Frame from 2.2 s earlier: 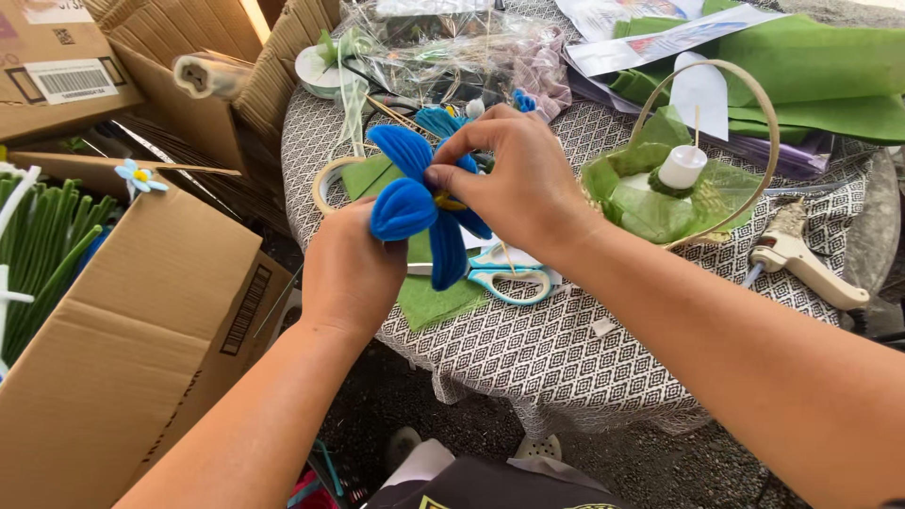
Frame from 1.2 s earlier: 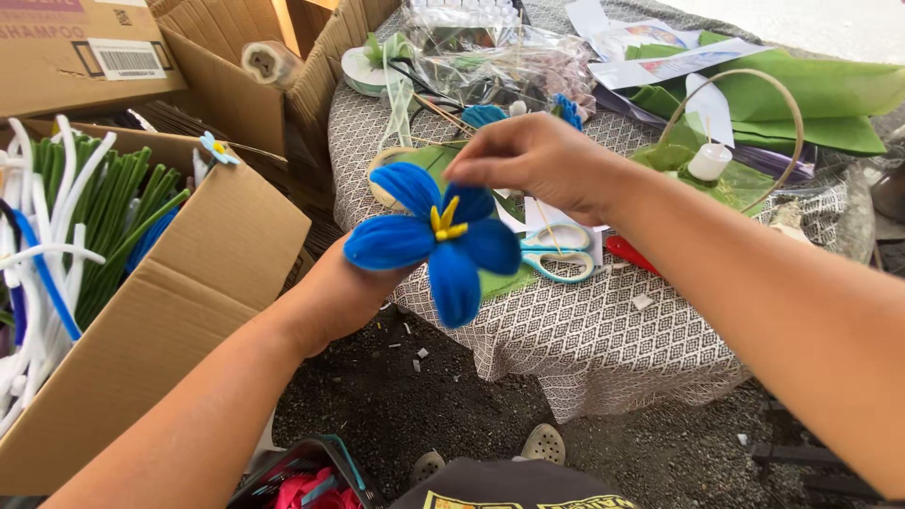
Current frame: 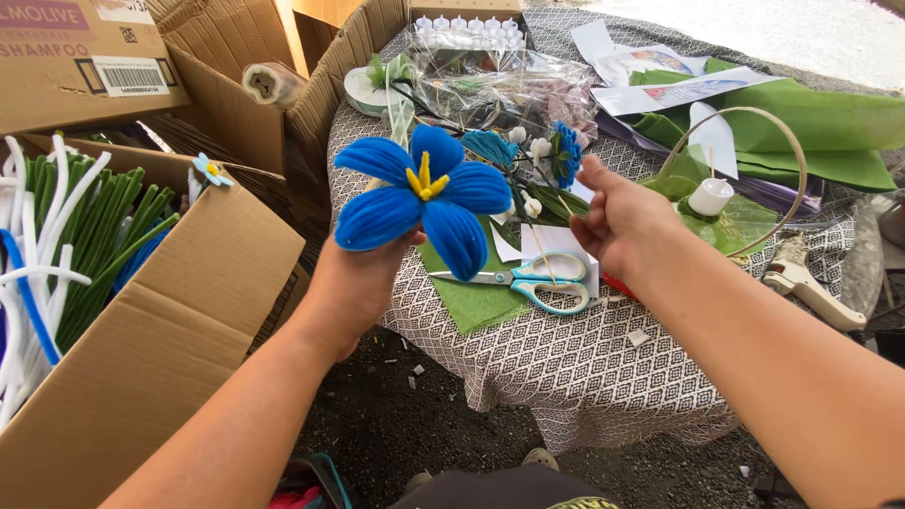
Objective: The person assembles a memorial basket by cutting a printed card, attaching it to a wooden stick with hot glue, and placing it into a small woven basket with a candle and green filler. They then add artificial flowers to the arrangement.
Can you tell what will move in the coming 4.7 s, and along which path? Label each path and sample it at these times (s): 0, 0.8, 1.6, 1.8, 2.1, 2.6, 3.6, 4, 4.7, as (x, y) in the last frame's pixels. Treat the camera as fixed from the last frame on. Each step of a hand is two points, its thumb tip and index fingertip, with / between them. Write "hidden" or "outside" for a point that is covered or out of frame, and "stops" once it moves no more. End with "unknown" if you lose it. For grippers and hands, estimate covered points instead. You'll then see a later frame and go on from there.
large blue pipe-cleaner flower with yellow center: (423, 194) (322, 143) (368, 184) (387, 205) (457, 229) (543, 225) (717, 219) outside (754, 236)
small woven basket with candle and green filler: (703, 219) (703, 219) (703, 219) (703, 219) (703, 219) (703, 219) (703, 219) (703, 219) (661, 204)
left hand: (416, 228)/(423, 223) (333, 192)/(343, 181) (372, 236)/(376, 213) (380, 255)/(393, 231) (444, 271)/(459, 246) (524, 267)/(538, 249) (675, 255)/(680, 244) (656, 192)/(662, 177) (682, 129)/(689, 119)
right hand: (584, 152)/(574, 178) (416, 305)/(415, 289) (426, 249)/(454, 182) (446, 253)/(466, 207) (530, 245)/(557, 188) (646, 236)/(654, 171) (670, 294)/(670, 275) (815, 295)/(801, 290) (696, 281)/(705, 263)

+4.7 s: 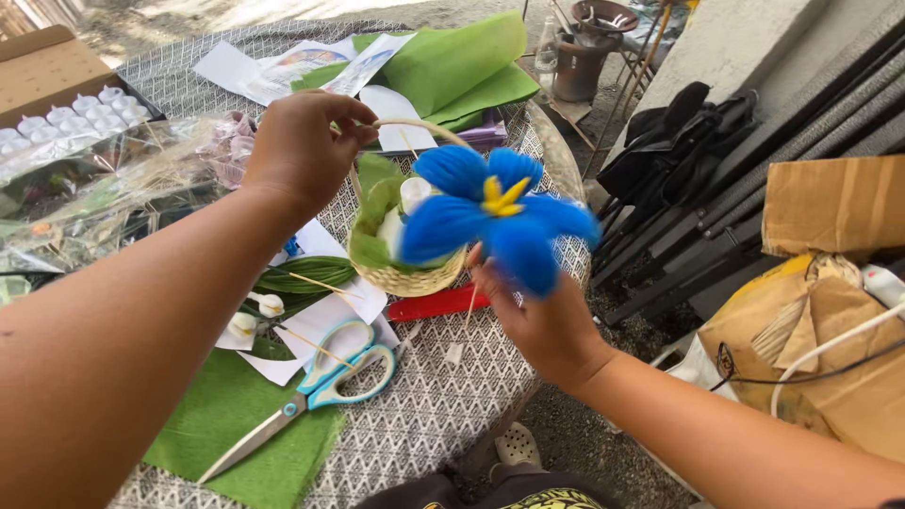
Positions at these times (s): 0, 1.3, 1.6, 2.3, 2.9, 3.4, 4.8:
large blue pipe-cleaner flower with yellow center: (498, 212) (134, 217) (118, 239) (215, 263) (105, 291) (97, 287) (573, 195)
left hand: (372, 134)/(371, 120) (240, 241)/(260, 238) (215, 256)/(232, 257) (241, 285)/(260, 286) (208, 297)/(224, 297) (191, 296)/(213, 290) (366, 172)/(367, 157)
right hand: (483, 285)/(479, 262) (323, 297)/(323, 309) (296, 325)/(306, 338) (241, 389)/(249, 393) (301, 338)/(286, 331) (276, 314)/(274, 332) (477, 215)/(479, 213)

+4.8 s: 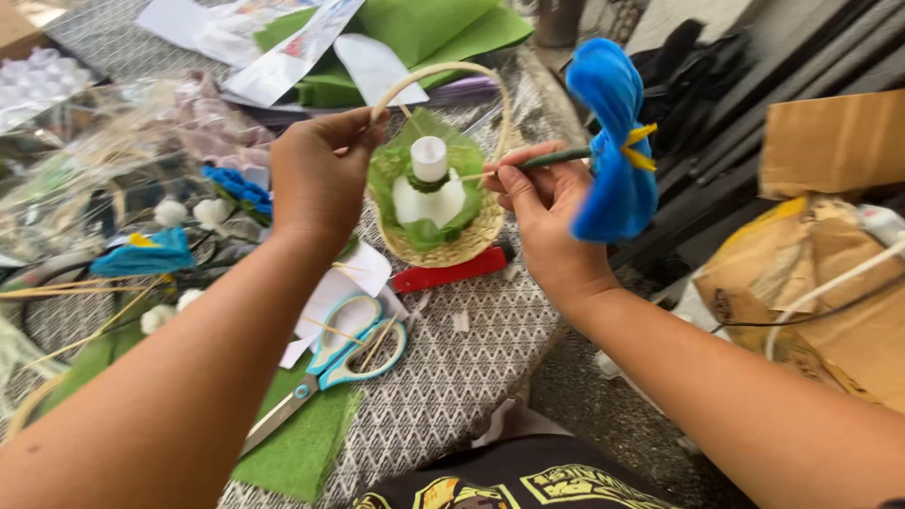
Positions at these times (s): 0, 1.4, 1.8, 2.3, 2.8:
large blue pipe-cleaner flower with yellow center: (614, 146) (491, 216) (482, 192) (237, 207) (111, 220)
left hand: (378, 129)/(377, 111) (410, 236)/(390, 218) (418, 245)/(391, 219) (319, 226)/(334, 214) (198, 219)/(236, 218)
right hand: (506, 172)/(508, 170) (462, 242)/(467, 245) (446, 242)/(459, 237) (349, 282)/(356, 272) (292, 288)/(303, 299)

